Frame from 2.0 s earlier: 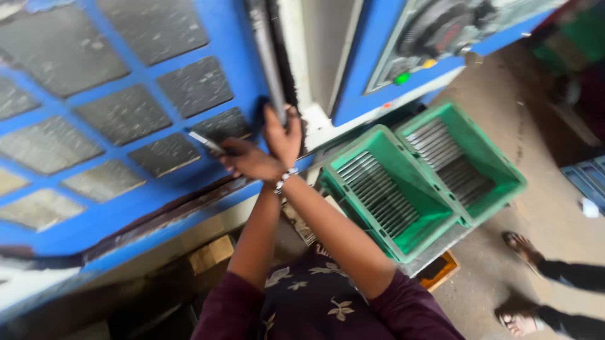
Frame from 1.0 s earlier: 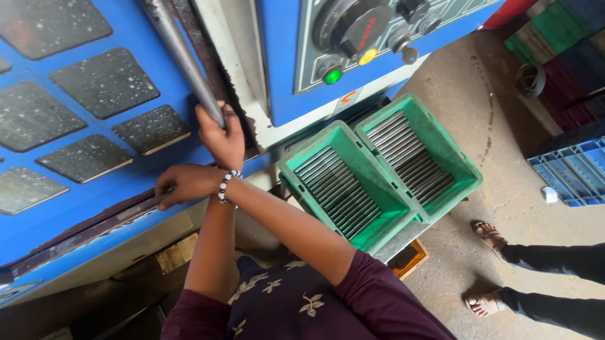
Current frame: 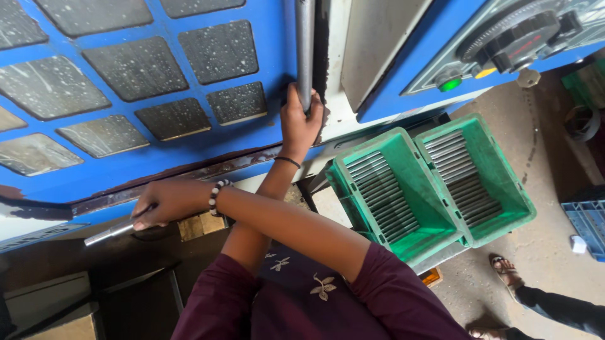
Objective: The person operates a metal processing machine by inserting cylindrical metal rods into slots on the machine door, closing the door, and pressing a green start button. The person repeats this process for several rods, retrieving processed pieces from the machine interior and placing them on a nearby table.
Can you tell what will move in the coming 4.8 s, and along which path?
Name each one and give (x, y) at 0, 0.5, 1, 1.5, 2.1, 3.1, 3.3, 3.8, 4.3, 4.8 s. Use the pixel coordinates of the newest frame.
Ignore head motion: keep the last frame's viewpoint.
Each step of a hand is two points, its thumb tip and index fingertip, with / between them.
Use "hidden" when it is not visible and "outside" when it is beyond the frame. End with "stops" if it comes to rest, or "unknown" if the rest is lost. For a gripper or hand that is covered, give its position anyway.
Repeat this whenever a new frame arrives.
cylindrical metal rod: (118, 231) (190, 182) (191, 178) (173, 181) (125, 213) (136, 224) (130, 225) (138, 223) (147, 149) (168, 113)
blue sliding machine door with window grid and bar handle: (118, 80) (142, 82) (108, 60) (111, 25) (116, 18) (84, 9) (82, 6) (84, 5) (85, 17) (115, 18)
left hand: (316, 96)/(308, 92) (307, 91)/(299, 90) (321, 75)/(309, 73) (331, 84)/(314, 75) (331, 87)/(317, 72) (319, 73)/(302, 63) (319, 73)/(303, 65) (315, 75)/(303, 65) (316, 80)/(305, 74) (326, 82)/(312, 71)
right hand: (136, 227)/(154, 225) (191, 188)/(194, 177) (205, 185)/(196, 176) (192, 185)/(178, 179) (146, 211)/(129, 206) (150, 225)/(134, 218) (147, 224)/(131, 218) (154, 222)/(138, 214) (164, 157)/(169, 155) (168, 123)/(161, 115)

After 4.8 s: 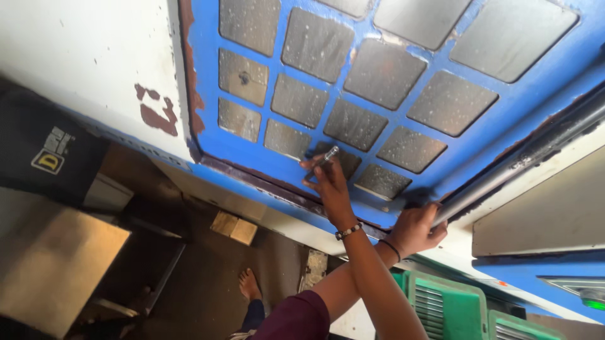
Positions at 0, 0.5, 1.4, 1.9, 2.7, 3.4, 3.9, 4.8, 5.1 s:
cylindrical metal rod: (322, 162) (330, 145) (290, 157) (282, 162) (299, 159) (308, 161) (307, 170) (326, 168) (327, 172)
blue sliding machine door with window grid and bar handle: (337, 90) (374, 68) (335, 70) (293, 74) (336, 65) (369, 105) (314, 45) (317, 82) (329, 90)
left hand: (446, 224)/(440, 208) (451, 233)/(447, 214) (429, 228)/(426, 208) (410, 222)/(410, 207) (422, 220)/(418, 208) (424, 220)/(424, 199) (427, 216)/(422, 197) (434, 229)/(431, 202) (435, 229)/(438, 201)
right hand: (317, 169)/(316, 160) (325, 152)/(326, 143) (281, 167)/(284, 158) (273, 178)/(275, 168) (291, 165)/(304, 158) (301, 167)/(310, 163) (300, 177)/(310, 166) (313, 165)/(313, 165) (321, 166)/(319, 166)

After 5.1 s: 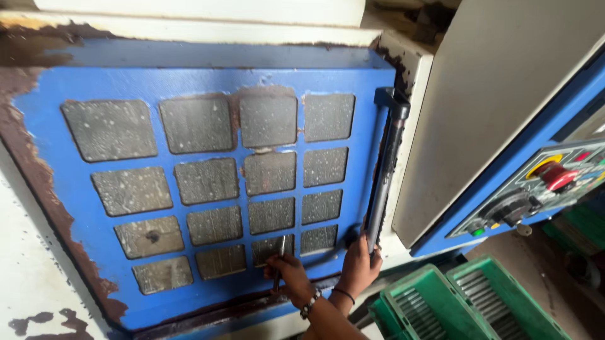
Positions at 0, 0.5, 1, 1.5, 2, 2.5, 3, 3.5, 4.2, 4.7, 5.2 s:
cylindrical metal rod: (280, 261) (275, 261) (267, 272) (261, 282) (261, 279) (256, 289) (258, 308) (266, 321) (257, 317) outside outside
blue sliding machine door with window grid and bar handle: (243, 199) (221, 204) (213, 201) (227, 196) (246, 192) (253, 186) (248, 192) (237, 197) (224, 203) (221, 204) (220, 205)
left hand: (379, 248)/(366, 227) (370, 249)/(358, 235) (361, 246)/(351, 233) (362, 248)/(350, 234) (360, 248)/(349, 234) (360, 248)/(349, 235) (360, 247)/(349, 234) (361, 248)/(351, 235) stops
right hand: (272, 259)/(270, 260) (265, 263)/(263, 266) (255, 275)/(255, 278) (250, 289)/(249, 288) (251, 283)/(250, 284) (249, 297)/(250, 296) (264, 320)/(260, 312) (252, 310)/(261, 311) (247, 325)/(248, 321) outside outside

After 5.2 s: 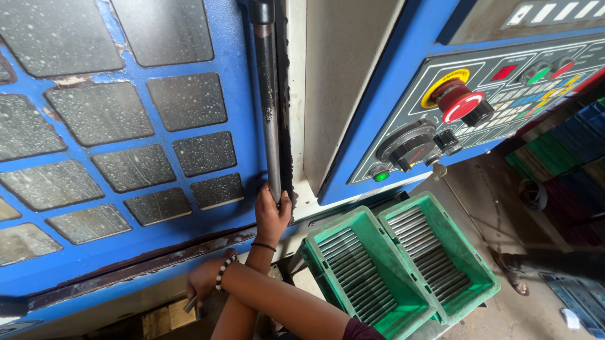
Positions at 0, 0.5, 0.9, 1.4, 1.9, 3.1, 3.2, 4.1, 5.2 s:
cylindrical metal rod: (192, 302) (194, 304) (190, 296) (181, 286) (181, 285) (185, 286) (187, 283) (196, 279) (172, 253)
blue sliding machine door with window grid and bar handle: (90, 153) (87, 152) (85, 152) (99, 149) (99, 150) (81, 153) (83, 153) (90, 141) (98, 147)
left hand: (286, 192)/(274, 180) (286, 191)/(274, 179) (286, 191)/(274, 178) (282, 192)/(275, 180) (283, 191)/(271, 181) (284, 190)/(271, 180) (284, 189)/(271, 180) (288, 184)/(274, 172) (292, 187)/(291, 184)
right hand: (196, 317)/(187, 306) (199, 319)/(197, 312) (193, 310)/(189, 296) (178, 298)/(182, 285) (179, 295)/(184, 286) (184, 299)/(188, 285) (186, 297)/(190, 284) (198, 292)/(196, 274) (154, 276)/(186, 257)

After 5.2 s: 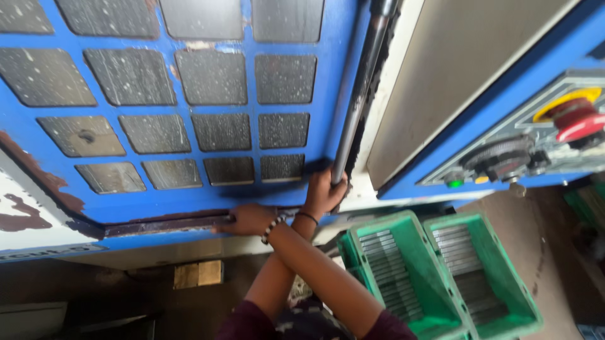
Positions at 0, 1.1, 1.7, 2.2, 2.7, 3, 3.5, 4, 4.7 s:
cylindrical metal rod: (225, 218) (251, 194) (246, 191) (243, 191) (243, 193) (247, 192) (250, 191) stops
blue sliding machine door with window grid and bar handle: (184, 110) (205, 105) (203, 107) (200, 108) (199, 108) (198, 106) stops
right hand: (209, 234)/(234, 224) (249, 161)/(241, 180) (254, 163)/(236, 177) (252, 164)/(240, 182) (246, 167)/(240, 188) (237, 174)/(236, 192) (238, 175)/(237, 189) (238, 185)/(239, 187) (241, 178)/(241, 183)

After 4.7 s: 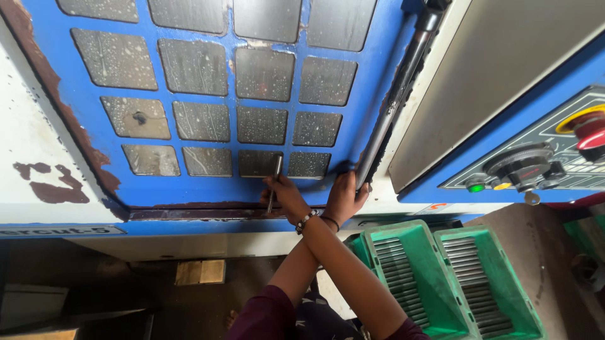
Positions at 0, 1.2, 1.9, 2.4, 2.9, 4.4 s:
cylindrical metal rod: (274, 184) (263, 202) (265, 192) (256, 184) (227, 193) (229, 221)
blue sliding machine door with window grid and bar handle: (233, 101) (227, 110) (240, 105) (233, 111) (191, 111) (138, 104)
left hand: (369, 184)/(359, 173) (360, 187)/(352, 176) (372, 194)/(365, 178) (359, 197)/(354, 180) (330, 199)/(325, 185) (241, 190)/(235, 187)
right hand: (266, 175)/(263, 180) (257, 198)/(256, 201) (258, 189)/(258, 191) (248, 188)/(248, 190) (219, 199)/(219, 196) (231, 202)/(225, 214)

